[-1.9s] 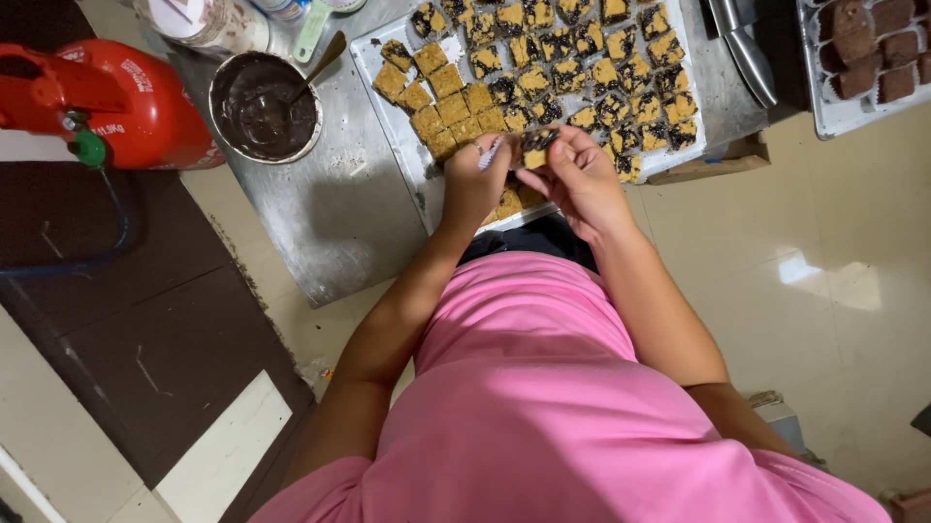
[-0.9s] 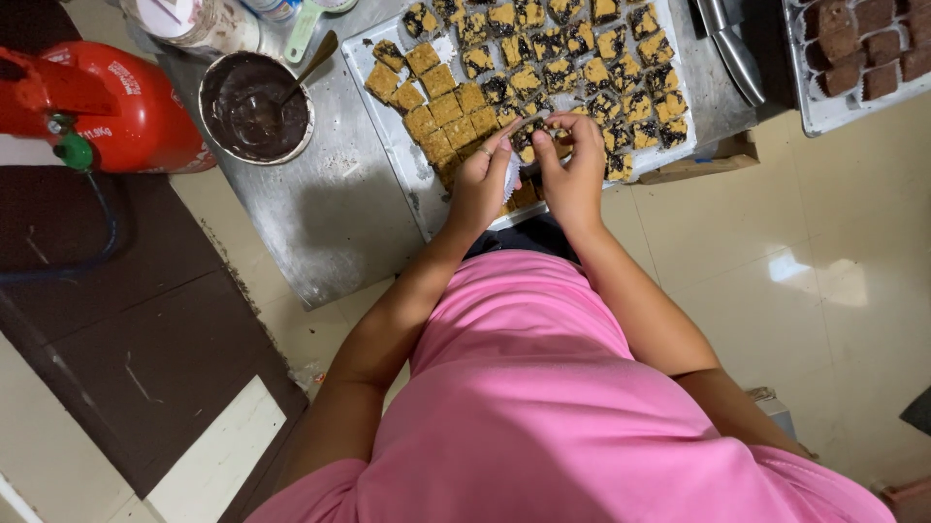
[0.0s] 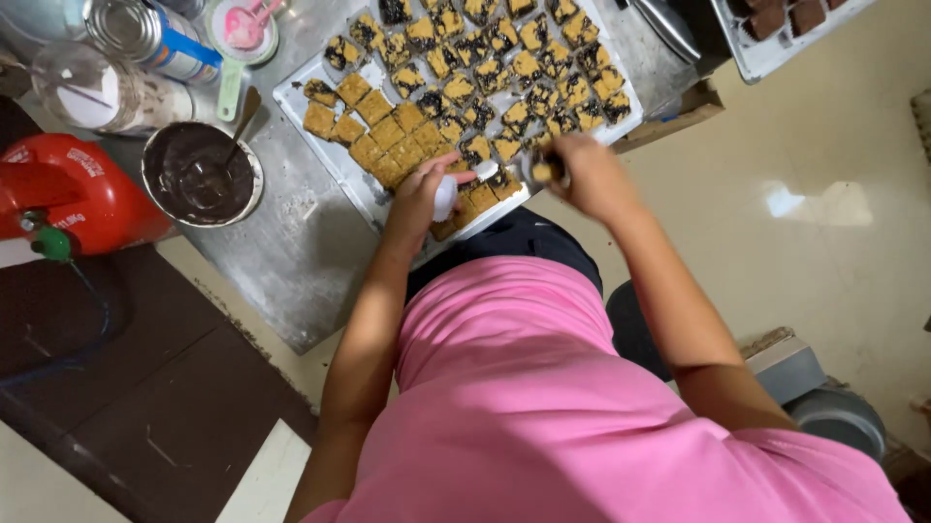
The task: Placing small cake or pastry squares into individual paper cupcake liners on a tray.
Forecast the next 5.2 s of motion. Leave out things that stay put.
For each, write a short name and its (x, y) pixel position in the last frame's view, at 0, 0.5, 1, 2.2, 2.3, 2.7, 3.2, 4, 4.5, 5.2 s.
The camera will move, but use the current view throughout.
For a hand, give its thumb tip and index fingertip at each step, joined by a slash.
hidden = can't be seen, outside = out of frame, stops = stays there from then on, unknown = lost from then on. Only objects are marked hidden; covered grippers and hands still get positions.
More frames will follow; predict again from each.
stack of white paper liners: (445, 196) (446, 200) (444, 193) (439, 181) (442, 177) (446, 169) (447, 162) (466, 172) (465, 173) (469, 184)
chocolate-flecked cake square: (503, 185) (503, 185) (503, 185) (490, 156) (496, 154) (497, 161) (489, 157) (494, 142) (493, 137) (489, 148)
left hand: (438, 162)/(457, 154) (442, 169)/(462, 162) (448, 192)/(456, 168) (450, 175)/(444, 164) (447, 172)/(447, 162) (458, 162)/(450, 163) (457, 156)/(457, 151) (470, 154)/(474, 135) (471, 150)/(473, 127) (460, 152)/(472, 135)
right hand: (552, 182)/(548, 158) (524, 184)/(539, 154) (515, 187)/(498, 167) (487, 181)/(492, 135) (490, 182)/(496, 134) (502, 183)/(500, 135) (494, 180)/(495, 130) (486, 157)/(508, 128) (485, 145)/(507, 128) (471, 184)/(493, 126)

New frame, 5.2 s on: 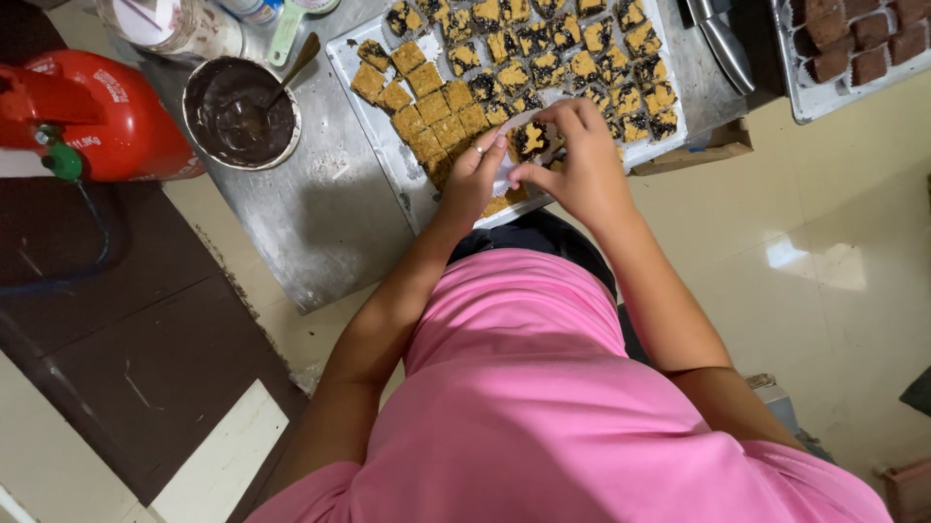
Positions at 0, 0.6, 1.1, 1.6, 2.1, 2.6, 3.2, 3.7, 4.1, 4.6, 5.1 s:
stack of white paper liners: (502, 174) (495, 172) (477, 176) (464, 173) (455, 167) (457, 167) (418, 166) (439, 176) (448, 162) (468, 169) (478, 178)
chocolate-flecked cake square: (532, 139) (551, 142) (541, 185) hidden hidden hidden hidden hidden hidden hidden hidden
chocolate-flecked cake square: hidden (510, 188) (510, 188) (510, 188) (510, 188) (510, 188) (456, 192) (477, 182) (482, 163) (485, 147) (488, 138)
left hand: (500, 140)/(514, 126) (488, 140)/(509, 136) (469, 143)/(491, 142) (458, 147)/(474, 141) (456, 170)/(461, 142) (464, 166)/(471, 151) (426, 161)/(430, 147) (444, 172)/(449, 163) (462, 156)/(464, 154) (458, 150)/(475, 144) (469, 162)/(484, 163)
right hand: (510, 172)/(543, 118) (539, 179)/(537, 110) (533, 195)/(553, 167) (546, 198)/(539, 171) (524, 209)/(512, 176) (517, 189)/(520, 171) (473, 205)/(452, 175) (484, 205)/(482, 170) (502, 164)/(474, 146) (487, 162)/(492, 157) (488, 155)/(494, 143)

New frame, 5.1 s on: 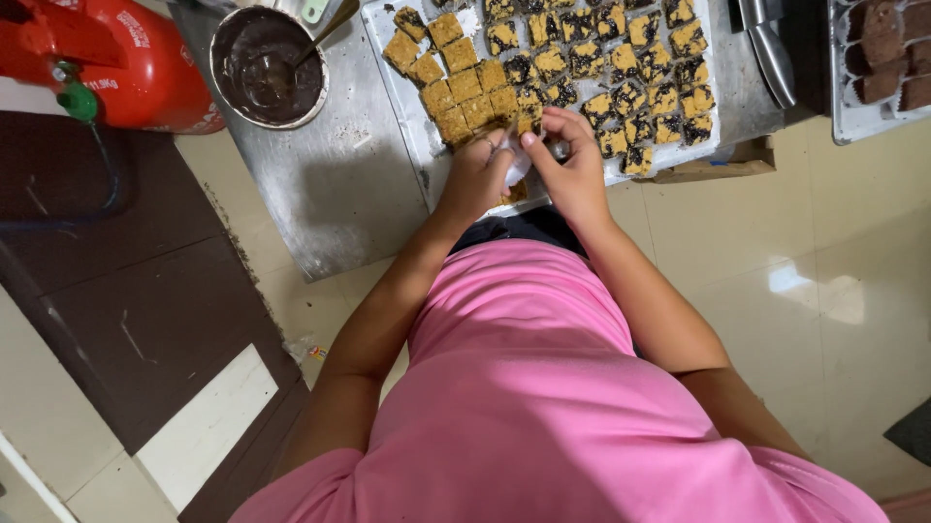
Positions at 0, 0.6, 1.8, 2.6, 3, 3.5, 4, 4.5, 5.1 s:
stack of white paper liners: (512, 163) (501, 171) (491, 175) (481, 172) (484, 179) (494, 180) (492, 182) (552, 197) (524, 214)
chocolate-flecked cake square: (529, 122) (520, 152) (567, 158) (555, 200) (568, 190) (567, 174) (583, 182) (594, 183) (565, 199)
white paper liner: hidden (509, 137) (553, 152) hidden hidden hidden (582, 176) (590, 178) (560, 195)
left hand: (506, 145)/(520, 148) (497, 128)/(518, 142) (490, 144)/(514, 163) (480, 143)/(502, 157) (482, 152)/(504, 163) (491, 157)/(511, 169) (490, 157)/(509, 169) (569, 173)/(586, 182) (536, 190)/(547, 196)
right hand: (528, 139)/(534, 128) (515, 173)/(529, 138) (564, 181)/(559, 140) (545, 212)/(582, 170) (554, 197)/(590, 163) (551, 182)/(596, 155) (566, 191)/(601, 171) (593, 196)/(611, 182) (557, 210)/(579, 184)

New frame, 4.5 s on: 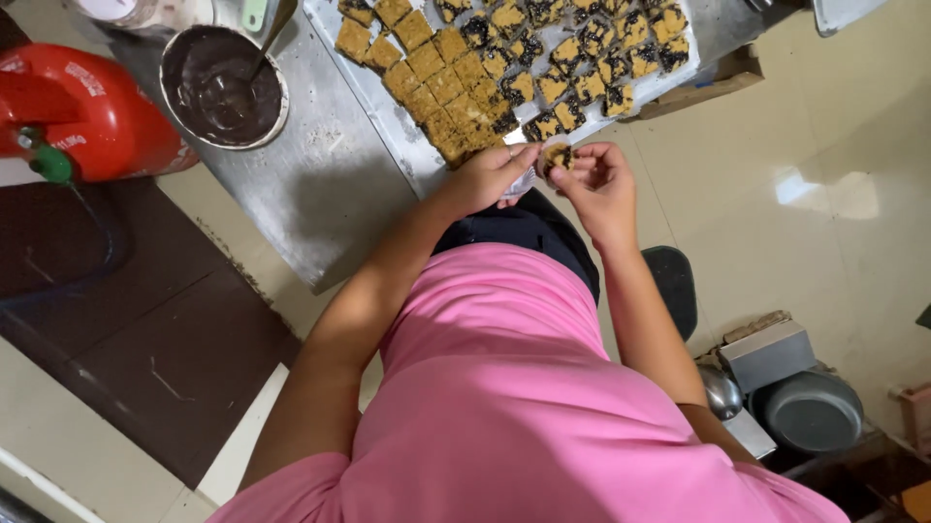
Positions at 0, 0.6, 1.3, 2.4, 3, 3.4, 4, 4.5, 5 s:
stack of white paper liners: (518, 179) (495, 200) (458, 204) (451, 175) (449, 146) (444, 126) (442, 107) (441, 108) (457, 112)
chocolate-flecked cake square: (559, 157) (534, 177) (534, 155) hidden hidden hidden hidden hidden hidden
chocolate-flecked cake square: hidden hidden hidden (497, 163) (516, 118) (520, 118) (489, 149) (479, 154) (490, 147)
white paper liner: (553, 153) (528, 175) hidden hidden hidden hidden hidden hidden hidden
left hand: (530, 152)/(550, 158) (502, 173)/(516, 177) (464, 209)/(475, 188) (450, 176)/(458, 169) (450, 144)/(442, 136) (437, 116)/(450, 107) (439, 111)/(461, 98) (439, 113)/(463, 93) (452, 115)/(479, 98)
right hand: (559, 171)/(576, 153) (527, 190)/(545, 160) (512, 187)/(547, 135) (496, 174)/(493, 144) (521, 130)/(521, 138) (552, 122)/(500, 104) (491, 169)/(508, 133) (481, 174)/(497, 155) (489, 171)/(509, 140)

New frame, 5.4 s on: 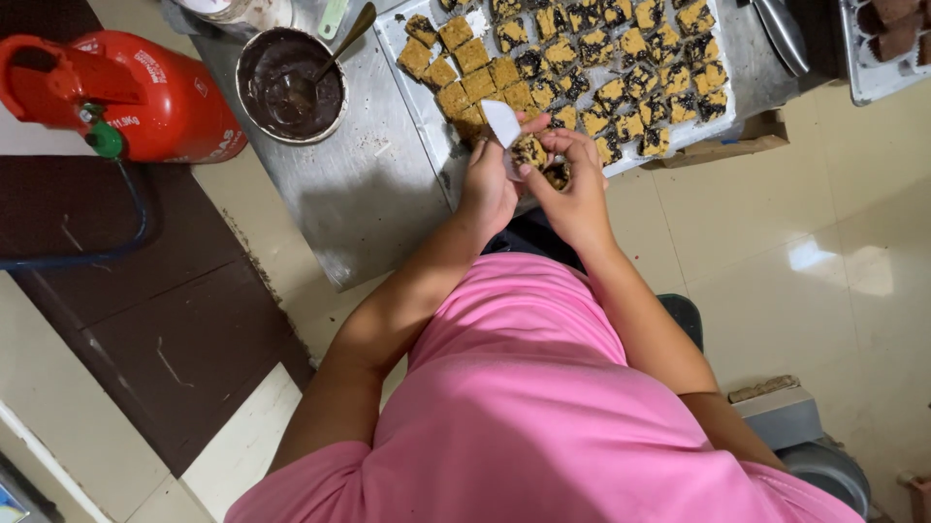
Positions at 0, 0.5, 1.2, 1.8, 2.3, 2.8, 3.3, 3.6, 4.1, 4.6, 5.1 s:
stack of white paper liners: (500, 121) (480, 115) (484, 127) (502, 130) (433, 116) (447, 139) (475, 165) (489, 177) (495, 177) (445, 175) (449, 174)
chocolate-flecked cake square: (528, 153) (518, 160) (510, 164) (542, 166) (551, 192) (537, 187) (530, 184) stops
white paper liner: (516, 163) (510, 153) (513, 162) (534, 161) (544, 189) hidden hidden hidden hidden hidden hidden
left hand: (499, 124)/(521, 115) (485, 118)/(505, 106) (490, 124)/(504, 123) (511, 130)/(529, 126) (436, 122)/(459, 109) (445, 142)/(471, 138) (465, 158)/(473, 151) (486, 173)/(488, 163) (499, 177)/(493, 169) (458, 166)/(442, 160) (449, 169)/(439, 162)
right hand: (526, 171)/(548, 146) (515, 188)/(537, 148) (498, 203)/(543, 128) (530, 182)/(567, 117) (536, 211)/(567, 160) (527, 202)/(548, 154) (532, 211)/(540, 153) (523, 217)/(548, 155) (518, 182)/(523, 150) (488, 217)/(512, 173) (518, 156)/(523, 136)

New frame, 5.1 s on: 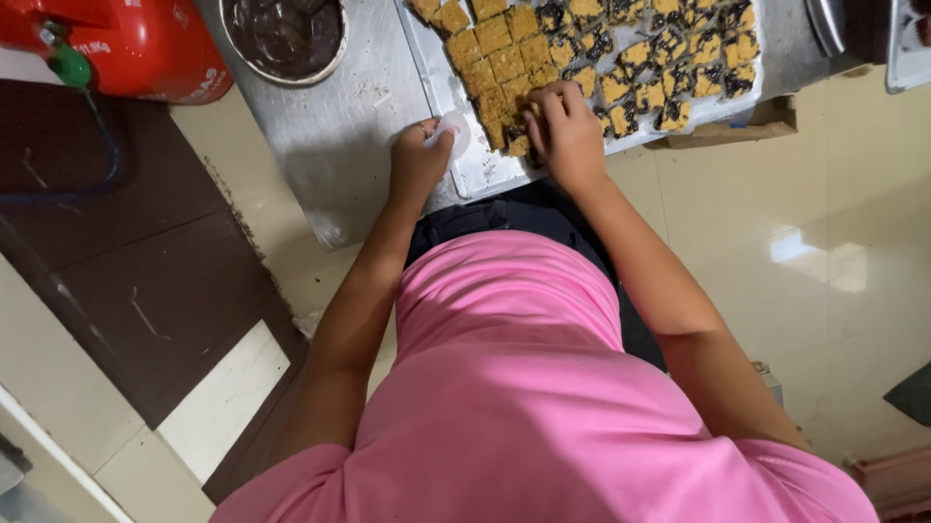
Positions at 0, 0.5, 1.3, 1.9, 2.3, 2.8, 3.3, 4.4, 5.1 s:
stack of white paper liners: (451, 134) (459, 139) (487, 155) (488, 168) (478, 172) (433, 161) (463, 160) (452, 148) (454, 152)
chocolate-flecked cake square: (519, 144) (516, 144) (506, 125) (501, 130) (498, 143) (501, 168) stops
white paper liner: hidden hidden (494, 118) (496, 123) (498, 148) (490, 168) stops
left hand: (452, 128)/(441, 119) (455, 139)/(454, 124) (482, 127)/(492, 130) (476, 122)/(505, 140) (481, 127)/(499, 136) (434, 161)/(449, 139) (475, 163)/(481, 148) (449, 138)/(458, 127) (450, 146)/(458, 129)
right hand: (527, 118)/(535, 97) (524, 166)/(516, 116) (503, 141)/(528, 107) (499, 162)/(521, 112) (514, 177)/(492, 101) (514, 192)/(504, 154) (574, 115)/(590, 95) (512, 144)/(523, 112) (524, 139)/(517, 114)

